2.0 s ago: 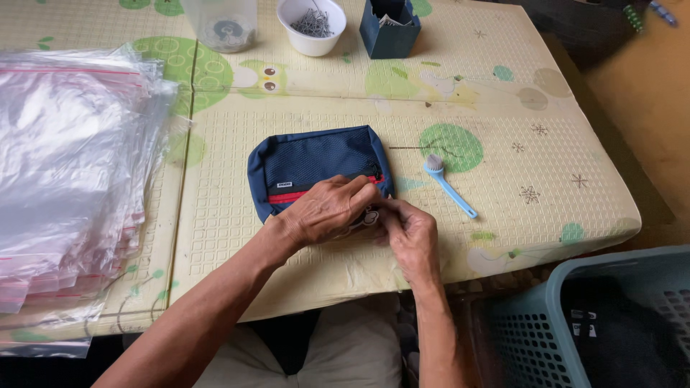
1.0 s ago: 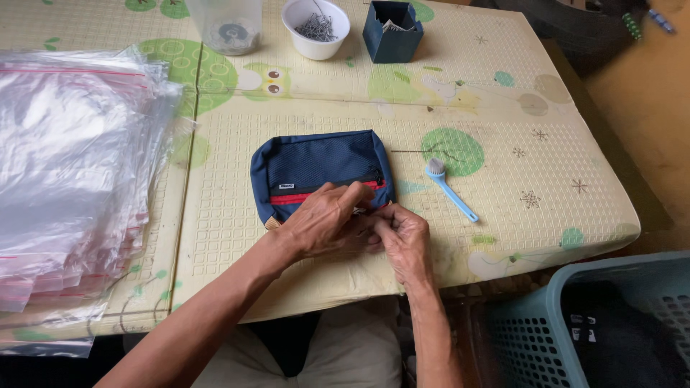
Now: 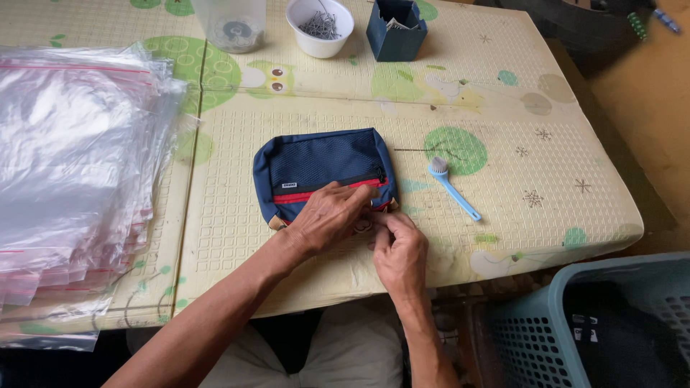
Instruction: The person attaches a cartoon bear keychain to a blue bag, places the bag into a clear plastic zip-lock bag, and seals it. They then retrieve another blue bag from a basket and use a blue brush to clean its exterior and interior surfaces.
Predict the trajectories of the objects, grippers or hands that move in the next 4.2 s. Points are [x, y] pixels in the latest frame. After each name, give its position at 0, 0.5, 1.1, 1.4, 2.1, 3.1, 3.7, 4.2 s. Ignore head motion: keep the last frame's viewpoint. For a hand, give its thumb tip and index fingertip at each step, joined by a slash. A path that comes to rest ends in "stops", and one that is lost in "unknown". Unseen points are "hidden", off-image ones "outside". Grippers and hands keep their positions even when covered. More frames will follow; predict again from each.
left hand: [368, 209]/[368, 207] [367, 208]/[366, 199] [365, 212]/[366, 196] [372, 225]/[374, 191] [367, 216]/[370, 199] stops
right hand: [384, 225]/[366, 219] [379, 218]/[370, 214] [376, 214]/[371, 213] [378, 214]/[374, 214] [377, 215]/[375, 215] [388, 218]/[384, 211] [377, 211]/[376, 210] [372, 217]/[373, 217]

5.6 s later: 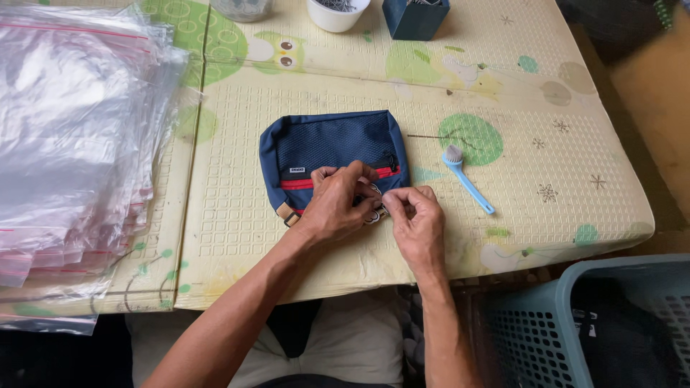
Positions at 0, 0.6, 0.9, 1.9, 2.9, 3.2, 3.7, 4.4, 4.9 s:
left hand: [374, 207]/[377, 182] [377, 206]/[382, 189] [382, 205]/[387, 198] [385, 201]/[381, 200] [383, 191]/[376, 191] [387, 200]/[382, 197] [384, 210]/[381, 202] stops
right hand: [388, 196]/[386, 195] [399, 193]/[393, 199] [397, 192]/[393, 196] [394, 213]/[394, 218] [403, 205]/[396, 209] [386, 204]/[382, 208] [388, 199]/[386, 204] [392, 200]/[393, 197] [399, 214]/[393, 215]

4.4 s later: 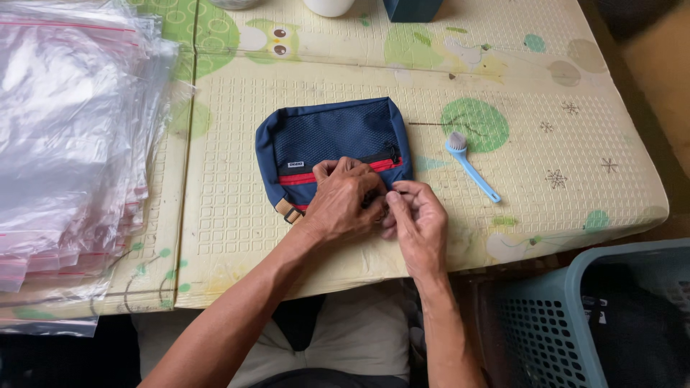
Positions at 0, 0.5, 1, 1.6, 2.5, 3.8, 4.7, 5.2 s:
right hand: [394, 192]/[394, 188] [401, 206]/[395, 207] [387, 201]/[389, 201] [391, 196]/[409, 189] [392, 191]/[401, 198] [395, 201]/[392, 201] [398, 192]/[394, 193] [392, 192]/[390, 191]

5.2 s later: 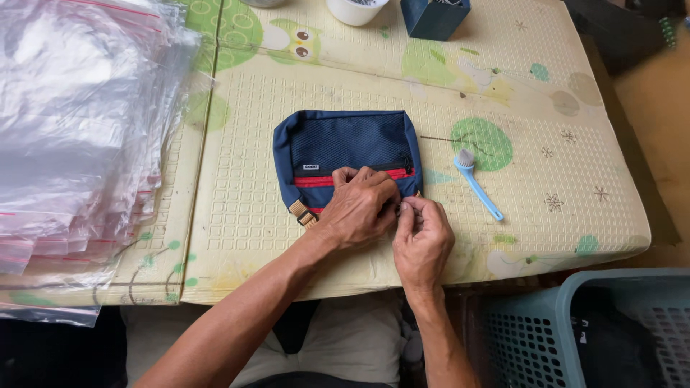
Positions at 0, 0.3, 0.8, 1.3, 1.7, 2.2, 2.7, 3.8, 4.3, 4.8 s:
left hand: [394, 213]/[389, 205] [391, 212]/[388, 202] [391, 208]/[387, 201] [391, 207]/[386, 200] [392, 207]/[388, 201] [392, 208]/[390, 202] [393, 207]/[389, 201] [396, 199]/[401, 184] [388, 194]/[395, 183] [380, 193]/[380, 187]
right hand: [408, 203]/[405, 202] [404, 207]/[401, 205] [411, 216]/[407, 212] [406, 212]/[406, 208] [407, 206]/[401, 204] [407, 202]/[405, 199] [409, 206]/[401, 203] [407, 207]/[400, 207] [415, 211]/[409, 211] [408, 221]/[404, 213]

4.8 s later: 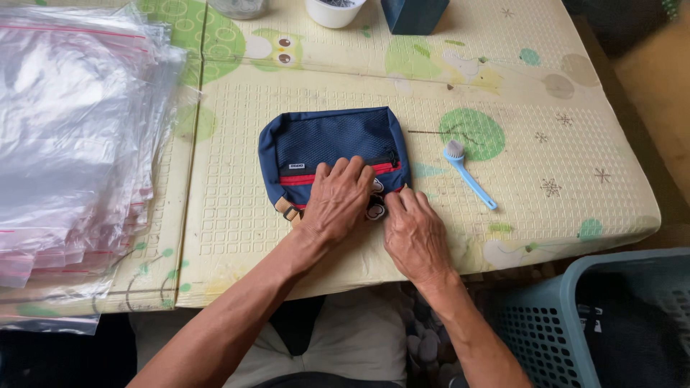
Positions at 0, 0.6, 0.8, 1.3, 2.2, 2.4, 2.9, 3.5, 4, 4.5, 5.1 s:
cartoon bear keychain tag: [374, 200] [351, 198] stops
white NAWRI label: hidden hidden hidden hidden outside outside outside outside [307, 148] [306, 161] [315, 151]
left hand: [365, 189]/[364, 183] [336, 159]/[321, 136] [293, 162]/[269, 139] [276, 157]/[277, 133] [271, 148]/[276, 126] [272, 149]/[276, 127] [271, 149]/[276, 126] [275, 114]/[266, 97] [292, 146]/[290, 131] [288, 157]/[291, 147] [293, 157]/[293, 149]
right hand: [395, 216]/[390, 208] [409, 199]/[406, 204] [409, 190]/[408, 181] [434, 117]/[431, 117] outside outside outside outside [311, 143]/[322, 141] [320, 162]/[324, 154] [344, 139]/[335, 137]

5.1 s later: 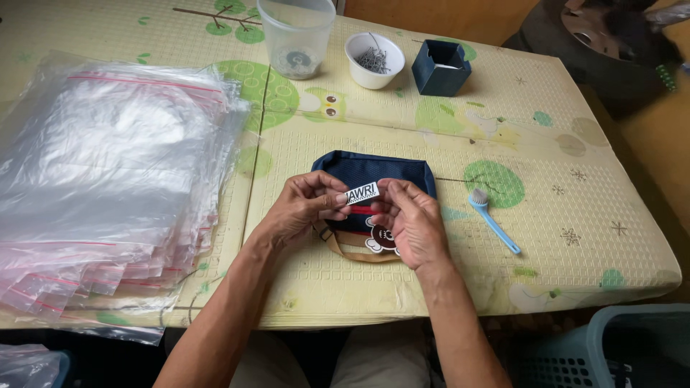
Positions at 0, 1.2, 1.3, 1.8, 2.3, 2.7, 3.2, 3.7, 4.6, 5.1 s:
navy blue pouch with red zippers: [374, 200] [374, 200] [374, 200] [370, 200] [375, 201] [407, 210] [407, 211] [412, 214] stops
white NAWRI label: [361, 193] [359, 199] [371, 188] [396, 201] stops
clear zip-lock bag: [113, 162] [113, 162] [113, 162] [113, 162] [113, 162] [113, 162] [100, 164] [177, 221] [232, 269] [230, 249]
left hand: [346, 197]/[345, 190] [343, 191]/[342, 186] [338, 183]/[335, 173] [318, 194]/[322, 181] [322, 194]/[322, 182] [172, 150]/[161, 135] [94, 151]/[95, 158] [187, 189]/[196, 182] [356, 270]/[334, 255] [287, 237]/[293, 223]
right hand: [390, 184]/[381, 182] [374, 196]/[373, 189] [390, 187]/[382, 182] [393, 173]/[380, 165] [417, 203]/[414, 185] [453, 215]/[451, 200] [454, 215]/[452, 201] [428, 232]/[436, 215] [341, 287]/[355, 274] [343, 275]/[347, 268]

